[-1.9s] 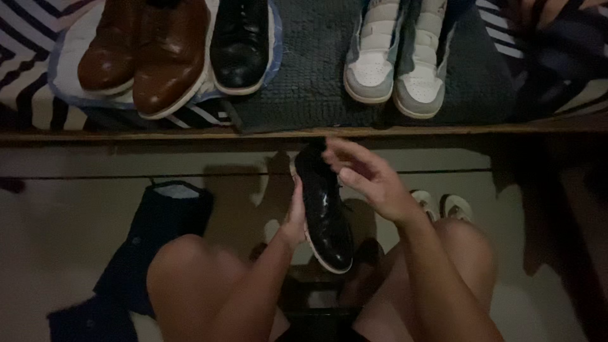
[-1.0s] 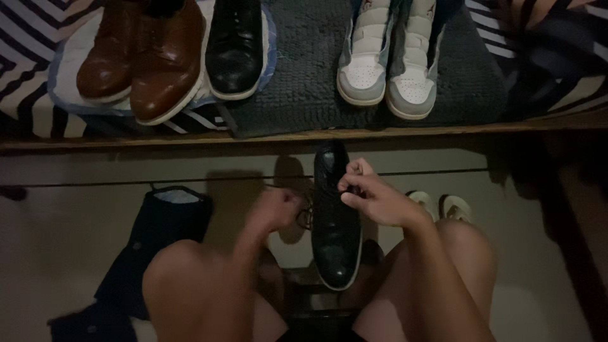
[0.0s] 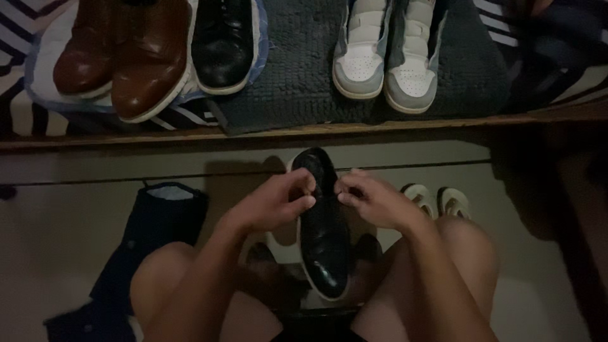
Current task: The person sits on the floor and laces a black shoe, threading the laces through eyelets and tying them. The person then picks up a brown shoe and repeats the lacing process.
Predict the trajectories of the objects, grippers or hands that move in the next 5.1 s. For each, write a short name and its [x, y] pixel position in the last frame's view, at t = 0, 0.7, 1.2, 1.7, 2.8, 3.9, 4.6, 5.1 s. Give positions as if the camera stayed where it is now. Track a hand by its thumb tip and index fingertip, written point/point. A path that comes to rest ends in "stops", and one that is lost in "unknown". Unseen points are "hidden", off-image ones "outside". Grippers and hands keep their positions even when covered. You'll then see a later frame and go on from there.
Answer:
black leather shoe: [322, 224] [323, 230] [322, 233] [325, 225] [311, 184] [326, 178] [321, 204] [322, 206]
black shoelace: [324, 197] [318, 200] [315, 203] [320, 203] hidden [315, 203] [326, 193] [330, 185]
left hand: [312, 202]/[310, 196] [296, 198]/[296, 196] [299, 199]/[300, 200] [313, 199]/[309, 203] [305, 179]/[302, 185] [303, 178]/[301, 186] [307, 186]/[304, 195] [306, 186]/[304, 195]
right hand: [340, 198]/[339, 194] [348, 192]/[350, 194] [345, 192]/[348, 196] [338, 193]/[340, 193] [311, 218]/[310, 201] [322, 237]/[323, 234] [333, 181]/[331, 179] [340, 174]/[340, 171]

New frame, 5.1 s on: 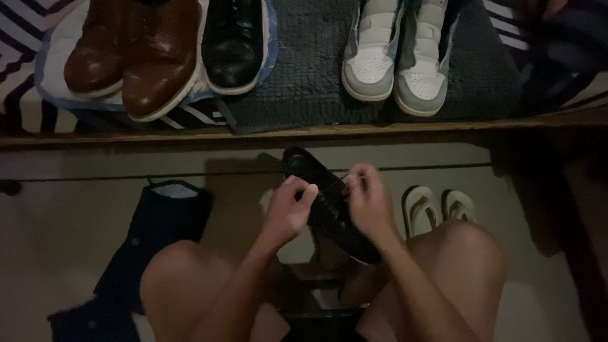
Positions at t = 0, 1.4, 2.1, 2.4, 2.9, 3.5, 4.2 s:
black leather shoe: [331, 206] [332, 204] [327, 205] [325, 215] [322, 217] [324, 227] [320, 186]
black shoelace: [339, 185] [347, 172] [319, 199] [323, 195] [324, 197] [319, 208] hidden
left hand: [314, 186]/[312, 195] [306, 184]/[308, 191] [304, 195]/[303, 195] [302, 200]/[304, 191] [305, 198]/[302, 195] [310, 200]/[312, 198] [305, 183]/[303, 183]
right hand: [349, 175]/[349, 171] [363, 184]/[367, 183] [337, 197]/[327, 176] [340, 197]/[341, 194] [344, 197]/[346, 198] [331, 212]/[328, 207] [329, 215]/[348, 220]

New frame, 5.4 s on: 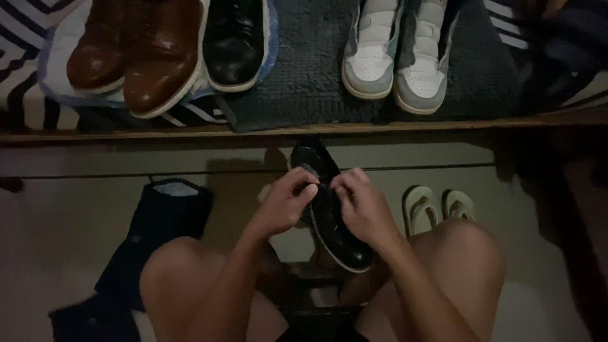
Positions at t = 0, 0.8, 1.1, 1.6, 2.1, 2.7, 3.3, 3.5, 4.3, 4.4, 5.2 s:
black leather shoe: [328, 209] [325, 210] [326, 213] [324, 211] [325, 212] [316, 208] [330, 199] [332, 202] [327, 189] [324, 197] [328, 206]
black shoelace: [326, 191] [352, 179] [322, 197] [352, 185] [320, 200] [315, 205] [308, 210] [306, 213] hidden hidden [338, 193]
left hand: [315, 186]/[317, 187] [309, 191]/[310, 191] [310, 192]/[312, 193] [307, 191]/[308, 191] [308, 189]/[308, 191] [304, 182]/[305, 183] [306, 176]/[306, 176] [307, 176]/[308, 176] [311, 179]/[311, 181] [310, 180]/[311, 182] [303, 185]/[305, 187]
right hand: [341, 191]/[338, 187] [377, 166]/[380, 172] [334, 202]/[330, 191] [375, 183]/[381, 182] [328, 206]/[325, 194] [325, 203]/[326, 201] [278, 267]/[267, 263] [279, 269]/[269, 267] [313, 234]/[307, 229] [333, 204]/[328, 195] [359, 190]/[358, 195]

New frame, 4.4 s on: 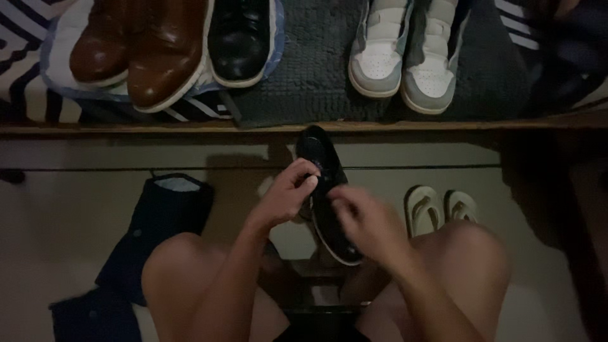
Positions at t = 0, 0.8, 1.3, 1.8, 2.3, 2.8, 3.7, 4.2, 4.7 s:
black leather shoe: [328, 196] [332, 205] [325, 211] [324, 213] [325, 210] [333, 207] [332, 195] [329, 208] [337, 203]
black shoelace: hidden [342, 193] [366, 188] [346, 194] [325, 201] [347, 202] [346, 188] [327, 199] [346, 185]
right hand: [337, 203]/[332, 194] [364, 189]/[363, 194] [419, 156]/[420, 175] [343, 218]/[339, 192] [326, 214]/[335, 208] [365, 205]/[361, 208] [359, 194]/[358, 190] [338, 202]/[337, 202] [361, 179]/[358, 180]

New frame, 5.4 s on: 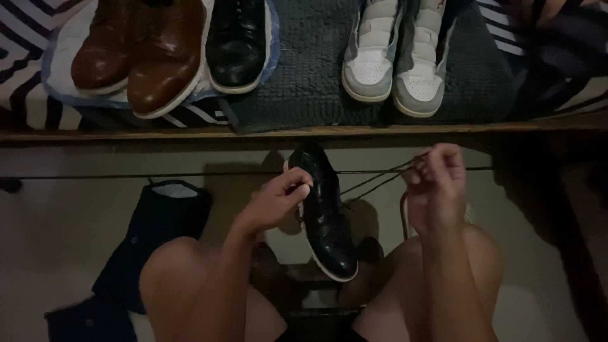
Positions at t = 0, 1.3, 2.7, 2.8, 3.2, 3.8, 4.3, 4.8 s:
black leather shoe: [321, 213] [299, 205] [327, 205] [326, 202] [315, 183] [310, 35] [312, 41] [312, 41]
black shoelace: [374, 181] [329, 211] hidden hidden hidden [307, 217] stops
left hand: [309, 186]/[309, 190] [293, 187]/[293, 187] [281, 185]/[282, 189] [284, 186]/[284, 191] [254, 171]/[269, 136] [296, 151]/[286, 137] [254, 133]/[259, 127] [217, 131]/[217, 129]
right hand: [438, 153]/[435, 158] [366, 204]/[375, 207] [368, 185]/[353, 190] [367, 188]/[351, 194] [358, 178]/[340, 179] outside/[339, 18] [290, 95]/[292, 113] [237, 93]/[230, 99]

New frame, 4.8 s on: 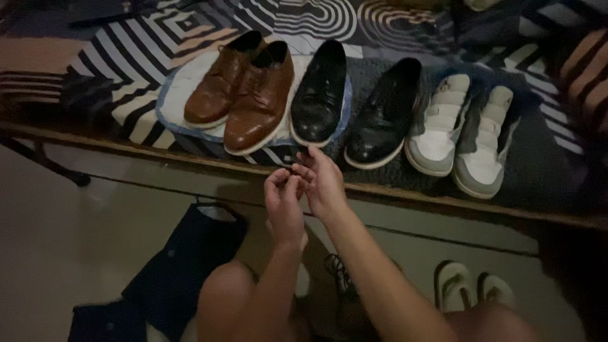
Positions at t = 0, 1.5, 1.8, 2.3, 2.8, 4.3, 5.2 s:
black leather shoe: [318, 95] [354, 257] [350, 264] [362, 262] [360, 259] [362, 278] [361, 261]
black shoelace: [322, 86] hidden hidden [362, 245] [384, 235] [364, 258] hidden
left hand: [291, 176]/[289, 173] [342, 236]/[348, 221] [348, 241]/[346, 242] [362, 250]/[362, 241] [350, 242]/[348, 242] [357, 251]/[355, 251] [367, 248]/[367, 249]
right hand: [315, 147]/[306, 150] [372, 312]/[369, 289] [373, 293]/[390, 291] [375, 239]/[373, 238] [410, 220]/[404, 228] [376, 265]/[375, 259] [390, 245]/[381, 251]

